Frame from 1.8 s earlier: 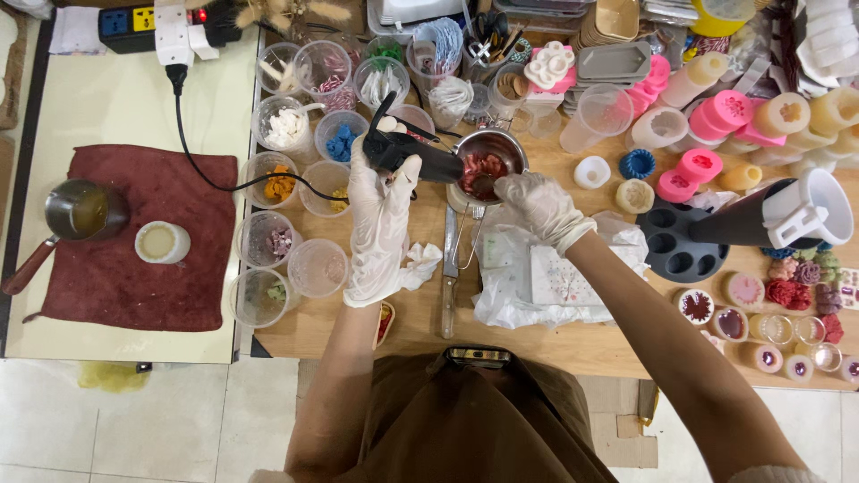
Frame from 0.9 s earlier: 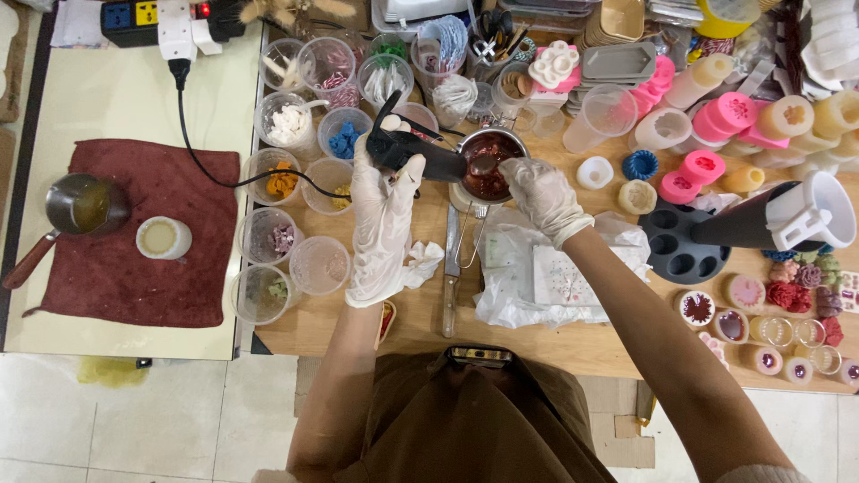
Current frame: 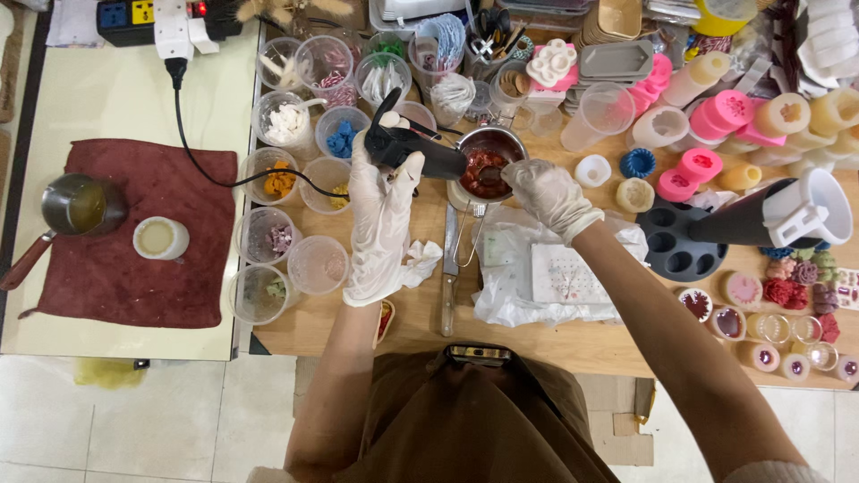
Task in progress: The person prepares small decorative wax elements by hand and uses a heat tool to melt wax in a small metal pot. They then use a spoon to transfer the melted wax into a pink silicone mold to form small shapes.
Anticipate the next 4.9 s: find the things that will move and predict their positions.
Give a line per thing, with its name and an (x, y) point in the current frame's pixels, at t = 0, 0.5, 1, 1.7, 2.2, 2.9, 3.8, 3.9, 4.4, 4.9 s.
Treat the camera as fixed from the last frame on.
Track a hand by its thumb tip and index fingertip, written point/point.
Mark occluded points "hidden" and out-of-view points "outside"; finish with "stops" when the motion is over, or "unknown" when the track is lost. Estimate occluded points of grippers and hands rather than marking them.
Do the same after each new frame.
small metal spoon: (494, 176) (497, 177) (489, 160) (487, 166) (485, 176) (486, 178) (500, 167) (502, 166) (503, 158) (511, 159)
right hand: (512, 180)/(509, 176) (516, 178)/(512, 172) (523, 159)/(515, 160) (508, 182)/(503, 172) (500, 201)/(495, 179) (506, 188)/(500, 177) (519, 180)/(518, 171) (519, 177)/(520, 170) (516, 171)/(515, 163) (519, 167)/(523, 165)

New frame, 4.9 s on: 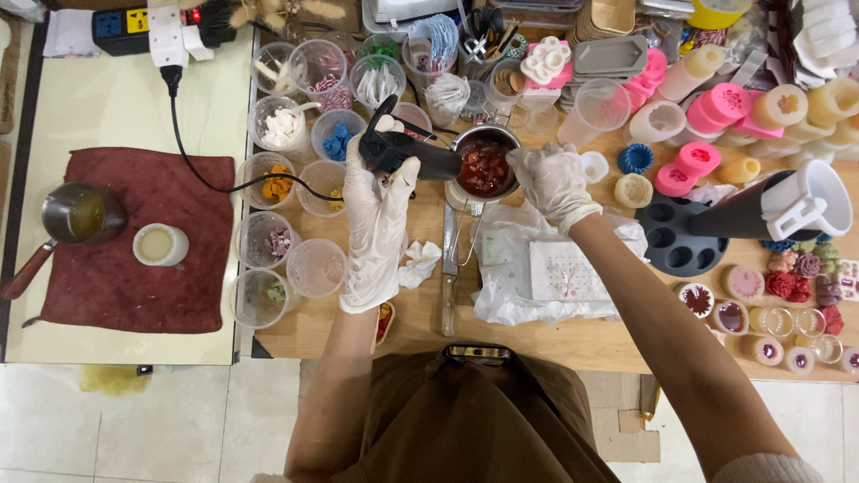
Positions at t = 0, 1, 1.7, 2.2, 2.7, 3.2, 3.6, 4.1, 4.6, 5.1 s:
black heat gun with red end: (408, 156) (409, 155) (424, 158) (428, 159) (428, 160) (429, 160) (429, 160) (428, 159) (403, 161) (410, 159)
small metal spoon: (502, 153) (503, 179) (492, 188) (494, 184) (494, 184) (494, 182) (494, 183) (497, 172) (495, 181) (484, 183)
left hand: (414, 160)/(390, 124) (415, 161)/(388, 122) (431, 167)/(407, 129) (439, 169)/(413, 129) (437, 170)/(411, 130) (436, 169)/(413, 129) (438, 169)/(414, 129) (437, 168)/(411, 128) (406, 165)/(379, 125) (414, 166)/(387, 126)
right hand: (511, 161)/(515, 159) (517, 166)/(509, 175) (527, 170)/(517, 182) (526, 172)/(518, 181) (526, 173)/(520, 181) (528, 173)/(519, 183) (526, 174)/(520, 183) (523, 171)/(516, 178) (506, 170)/(503, 176) (516, 177)/(508, 183)

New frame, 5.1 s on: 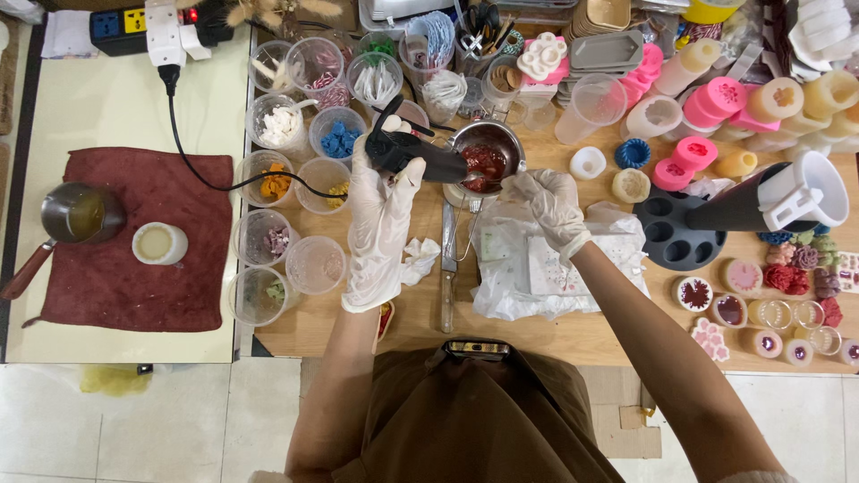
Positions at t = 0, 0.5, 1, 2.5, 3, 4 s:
black heat gun with red end: (413, 157) (414, 157) (408, 159) (399, 168) (394, 162) (109, 94)
small metal spoon: (487, 181) (488, 183) (537, 176) hidden hidden (456, 201)
left hand: (417, 163)/(391, 124) (419, 164)/(392, 123) (414, 164)/(388, 126) (404, 176)/(375, 139) (385, 166)/(365, 134) (34, 163)/(75, 137)
right hand: (519, 175)/(511, 181) (521, 174)/(510, 182) (535, 170)/(552, 164) (487, 222)/(489, 216) (485, 224)/(488, 218) (461, 209)/(458, 199)

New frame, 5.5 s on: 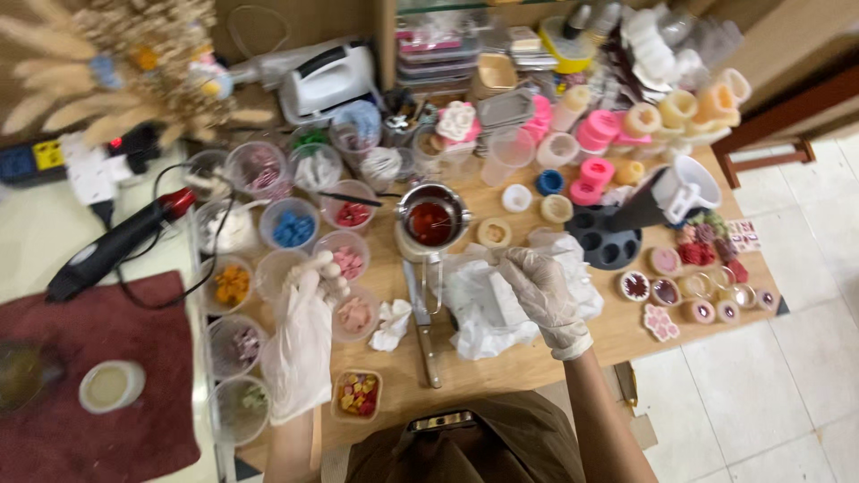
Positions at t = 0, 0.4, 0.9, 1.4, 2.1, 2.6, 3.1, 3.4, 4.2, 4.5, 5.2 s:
small metal spoon: (494, 258) (621, 217) (824, 184) (815, 175) (843, 163) (815, 164) (812, 157) (822, 155) (784, 218) (761, 220) hidden
left hand: (307, 275)/(318, 265) (377, 243)/(389, 232) (548, 184)/(557, 195) (538, 201)/(542, 191) (512, 208)/(512, 196) (512, 212)/(514, 201) (460, 227)/(463, 212) (429, 242)/(433, 230) (546, 328)/(541, 320) (613, 452)/(595, 437) (580, 387)/(557, 375)
right hand: (503, 264)/(493, 259) (648, 224)/(629, 219) (848, 185)/(825, 182) (838, 176)/(819, 175) outside/(853, 158) (841, 166)/(823, 163) (841, 157)/(823, 154) (850, 155)/(830, 151) (817, 225)/(796, 215) (784, 222)/(772, 216) (596, 382)/(592, 372)

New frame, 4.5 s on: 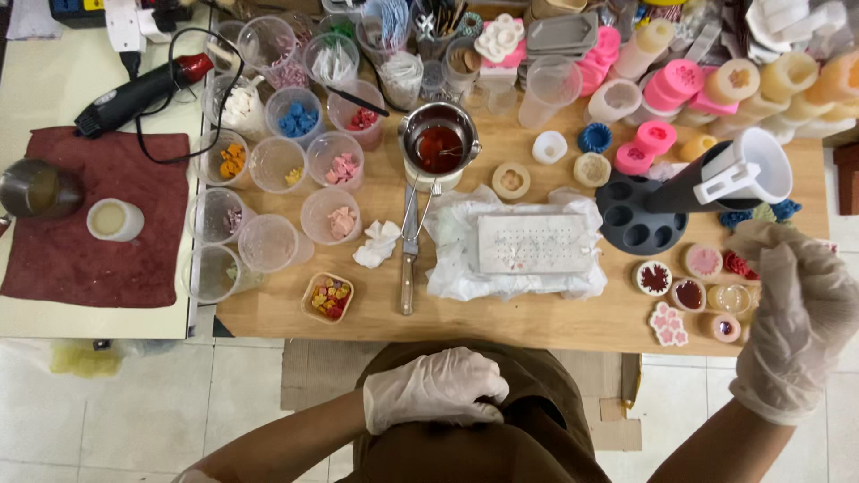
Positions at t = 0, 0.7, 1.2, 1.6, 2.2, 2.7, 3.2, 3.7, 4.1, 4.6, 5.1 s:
small metal spoon: (749, 237) hidden hidden hidden hidden hidden hidden outside outside hidden hidden
left hand: (499, 421)/(492, 403) (496, 354)/(480, 336) (498, 313)/(487, 313) (515, 315)/(500, 312) (538, 324)/(525, 319) (545, 333)/(529, 329) (522, 287)/(518, 280) (542, 176)/(545, 158) (628, 112)/(630, 91) (662, 132)/(662, 118) (624, 60)/(622, 44)
right hand: (773, 247)/(765, 238) (514, 354)/(515, 344) (503, 369)/(494, 365) (473, 355)/(489, 358) (492, 340)/(501, 341) (510, 350)/(516, 349) (532, 348)/(505, 334) outside outside (680, 98)/(723, 28) (668, 103)/(699, 49)

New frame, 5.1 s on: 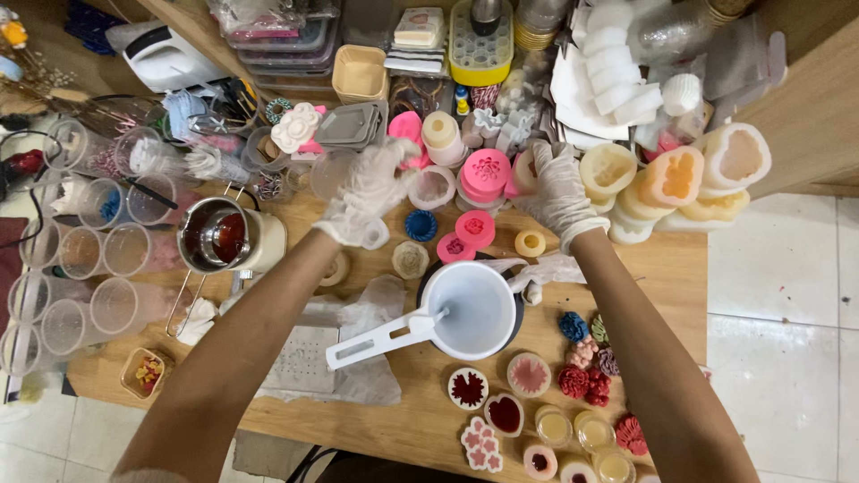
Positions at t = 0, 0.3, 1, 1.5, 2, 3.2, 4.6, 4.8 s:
small metal spoon: hidden hidden hidden hidden outside hidden (189, 384) (199, 370)
small steel melting pot with wire handle: (217, 235) (217, 235) (217, 235) (217, 235) (217, 235) (176, 299) (212, 346) (217, 353)
small round pink silicone mold: (407, 129) (407, 131) (258, 222) (250, 360) (221, 386) (221, 386) hidden hidden
left hand: (422, 170)/(419, 154) (401, 155)/(412, 95) (289, 245)/(254, 176) (307, 365)/(276, 314) (259, 305)/(252, 289) (190, 374)/(200, 375) (222, 423)/(232, 421) (226, 426)/(233, 424)
right hand: (511, 198)/(533, 142) (511, 204)/(527, 143) (518, 215)/(557, 136) (362, 437)/(376, 414) outside/(287, 482) (365, 436)/(381, 432) (188, 397)/(222, 396) (204, 375)/(219, 371)

